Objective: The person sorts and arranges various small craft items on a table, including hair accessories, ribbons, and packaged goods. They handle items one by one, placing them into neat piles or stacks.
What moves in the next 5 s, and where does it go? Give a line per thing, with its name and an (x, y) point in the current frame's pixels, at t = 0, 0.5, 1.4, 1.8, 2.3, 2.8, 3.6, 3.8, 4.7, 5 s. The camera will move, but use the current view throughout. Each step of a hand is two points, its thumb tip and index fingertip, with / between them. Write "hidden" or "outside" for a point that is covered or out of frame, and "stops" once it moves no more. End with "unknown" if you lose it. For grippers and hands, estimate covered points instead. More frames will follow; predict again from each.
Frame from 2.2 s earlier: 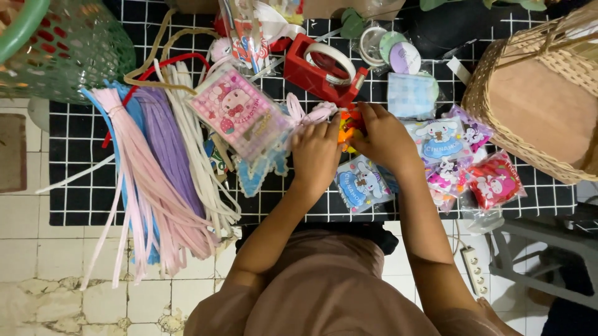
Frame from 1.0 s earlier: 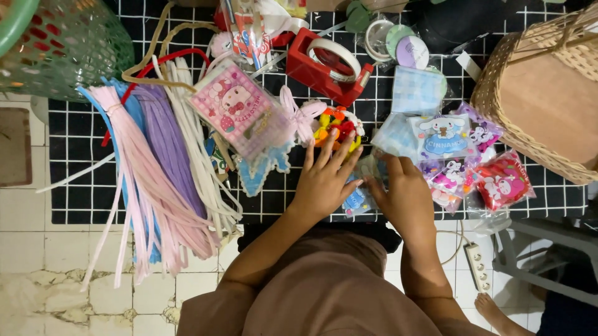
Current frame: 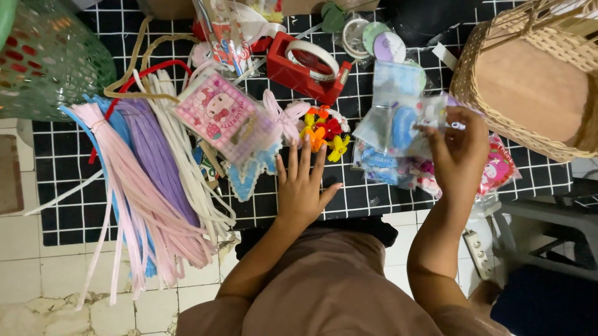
clear sleeve of printed cartoon bags: (226, 117) (226, 117) (219, 112) (214, 114) (216, 113) (217, 113) (216, 112) (215, 112) (214, 109) (218, 116)
filled blue Cinnamoroll packet: (417, 124) (413, 113) (392, 99) stops
left hand: (342, 185)/(324, 145) (341, 183)/(324, 144) (239, 145)/(238, 128) (246, 142)/(246, 130) (242, 144)/(241, 134) (235, 141)/(238, 135) (231, 141)/(231, 136) stops
right hand: (424, 126)/(447, 109) (436, 115)/(441, 100) (310, 158)/(310, 144) (284, 171)/(281, 153) (276, 169)/(270, 147) (273, 161)/(265, 141) (267, 160)/(258, 157) (263, 159)/(254, 146) (254, 162)/(239, 145) (249, 155)/(233, 128)

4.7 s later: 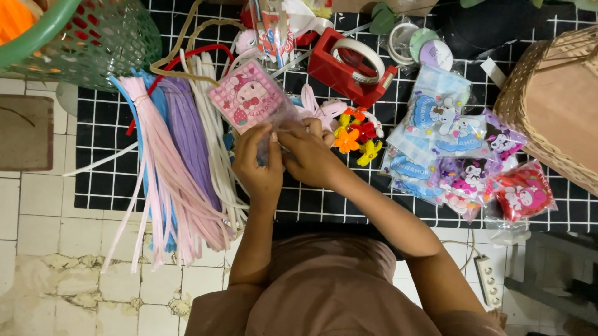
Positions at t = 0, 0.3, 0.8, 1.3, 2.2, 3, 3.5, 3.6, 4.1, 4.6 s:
clear sleeve of printed cartoon bags: (254, 101) (258, 109) (262, 111) (262, 109) (266, 110) (266, 112) (265, 111) stops
pink checkered My Melody bag: (248, 96) (250, 101) (255, 104) (255, 104) (269, 111) (267, 111) stops
left hand: (271, 133)/(270, 127) (270, 136)/(268, 125) (261, 135)/(263, 126) (255, 132)/(257, 121) (289, 140)/(291, 137) (274, 136)/(274, 131) (286, 141)/(279, 124) (275, 137)/(276, 131) (267, 137)/(268, 133) (268, 136)/(272, 129)
right hand: (283, 158)/(271, 139) (281, 151)/(269, 122) (287, 154)/(274, 118) (294, 154)/(285, 139) (304, 136)/(302, 142) (314, 131)/(315, 132) (310, 126)/(312, 131) (306, 126)/(308, 131) (292, 146)/(282, 144) (291, 146)/(285, 145)

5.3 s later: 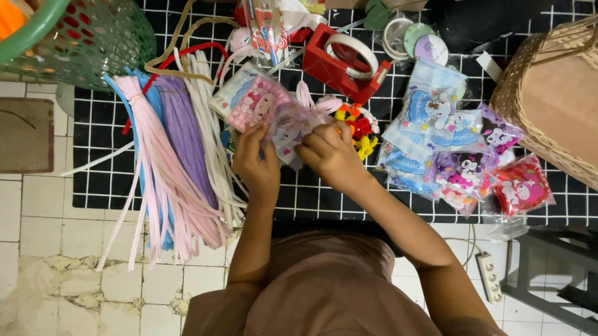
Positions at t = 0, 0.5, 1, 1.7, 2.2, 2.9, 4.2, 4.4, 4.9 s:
flat blue Cinnamoroll bag: (291, 136) (302, 139) (327, 156) (336, 177) (339, 179) (339, 179) (339, 179) (339, 179) hidden
flat blue Cinnamoroll bag: hidden hidden hidden hidden hidden (284, 129) (340, 177) (341, 181) (327, 196)
right hand: (300, 143)/(304, 153) (317, 155)/(319, 157) (357, 171)/(354, 173) (343, 184)/(341, 160) (283, 152)/(276, 144) (281, 143)/(280, 147) (368, 194)/(363, 190) (349, 214)/(359, 181) (308, 154)/(304, 155)

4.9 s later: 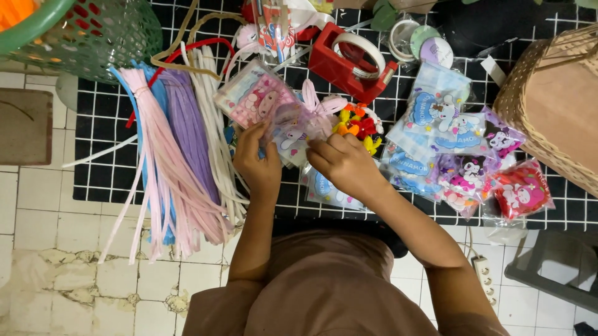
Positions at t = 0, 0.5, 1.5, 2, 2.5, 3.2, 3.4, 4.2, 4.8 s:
flat blue bag with white bunny print: (292, 139) (328, 165) (323, 189) stops
purple Kuromi bag: hidden (288, 129) (292, 128) (302, 137) (299, 134) (292, 132) (293, 129) stops
left hand: (263, 134)/(267, 126) (261, 130)/(267, 125) (262, 134)/(268, 126) (264, 134)/(269, 126) (266, 131)/(269, 126) (265, 133)/(270, 125) (265, 132)/(270, 124) (265, 132)/(270, 124) (296, 134)/(278, 123)
right hand: (313, 151)/(309, 152) (348, 177)/(353, 185) (303, 143)/(297, 146) (322, 160)/(322, 167) (310, 151)/(305, 155) (297, 147)/(302, 153) (286, 176)/(294, 149) (298, 188)/(306, 148) (372, 222)/(377, 202)

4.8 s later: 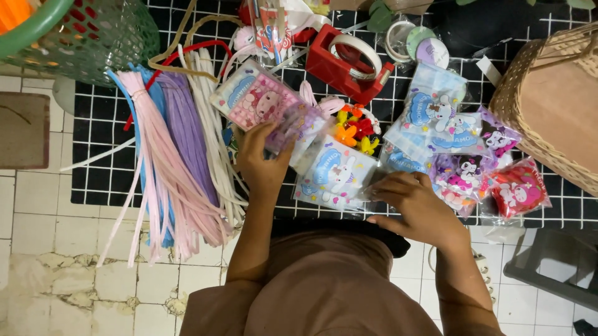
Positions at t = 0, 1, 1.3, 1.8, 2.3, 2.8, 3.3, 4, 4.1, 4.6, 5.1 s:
pink checkered My Melody bag: (261, 104) (261, 104) (261, 104) (261, 104) (253, 99) (262, 103) (296, 132) (335, 157) (338, 158) (373, 159) (364, 183)
left hand: (293, 133)/(276, 123) (312, 152)/(304, 124) (309, 150)/(294, 124) (289, 140)/(291, 123) (283, 140)/(286, 120) (282, 140)/(285, 120) (286, 141)/(288, 123) (289, 140)/(288, 122) (289, 141)/(287, 122) (316, 158)/(306, 132) (343, 180)/(329, 129)
right hand: (370, 220)/(375, 200) (325, 212)/(327, 171) (325, 204)/(329, 159) (304, 175)/(305, 145) (286, 185)/(284, 149) (287, 183)/(291, 146) (318, 199)/(320, 167) (366, 189)/(364, 182) (376, 183)/(371, 179) (394, 170)/(411, 154) (390, 178)/(399, 147)

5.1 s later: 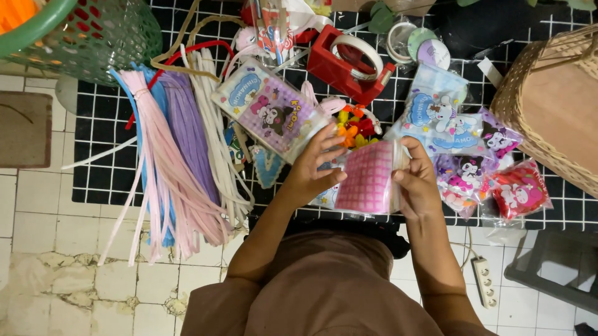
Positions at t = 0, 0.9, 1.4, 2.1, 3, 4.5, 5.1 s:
pink checkered My Melody bag: (367, 177) (361, 162) (367, 157) (350, 163) (336, 158) (305, 122) (285, 111)
pink checkered My Melody bag: (363, 181) (327, 146) (313, 142) (327, 161) (332, 173) stops
left hand: (346, 176)/(331, 125) (319, 149)/(319, 150) (303, 144)/(301, 146) (322, 163)/(319, 147) (286, 138)/(285, 134) (301, 139)/(299, 133) (293, 134)/(291, 128)
right hand: (392, 175)/(402, 144) (388, 158)/(395, 158) (391, 144)/(403, 153) (380, 171)/(387, 130) (350, 155)/(350, 136) (324, 130)/(344, 96) (320, 124)/(326, 89)

